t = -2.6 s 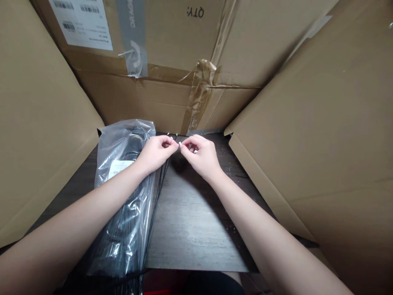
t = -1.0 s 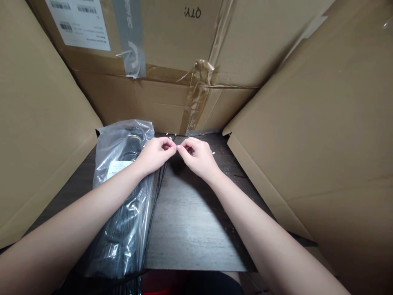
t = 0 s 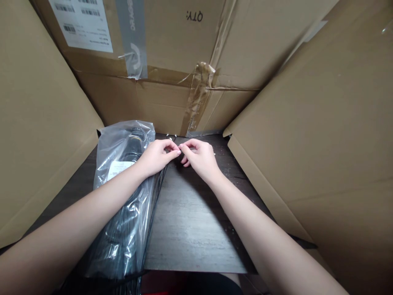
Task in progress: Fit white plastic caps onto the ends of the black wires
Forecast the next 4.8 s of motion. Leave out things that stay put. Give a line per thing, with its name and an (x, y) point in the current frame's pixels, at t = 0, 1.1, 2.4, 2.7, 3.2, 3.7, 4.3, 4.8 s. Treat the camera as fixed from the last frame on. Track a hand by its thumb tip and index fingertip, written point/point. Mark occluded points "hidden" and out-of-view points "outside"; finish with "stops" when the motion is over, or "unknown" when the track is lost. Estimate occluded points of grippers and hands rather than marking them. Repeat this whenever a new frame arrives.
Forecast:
left hand: (180, 152)/(178, 155) (179, 150)/(178, 151) (178, 152)/(177, 154) (178, 150)/(174, 148) (179, 150)/(175, 147) stops

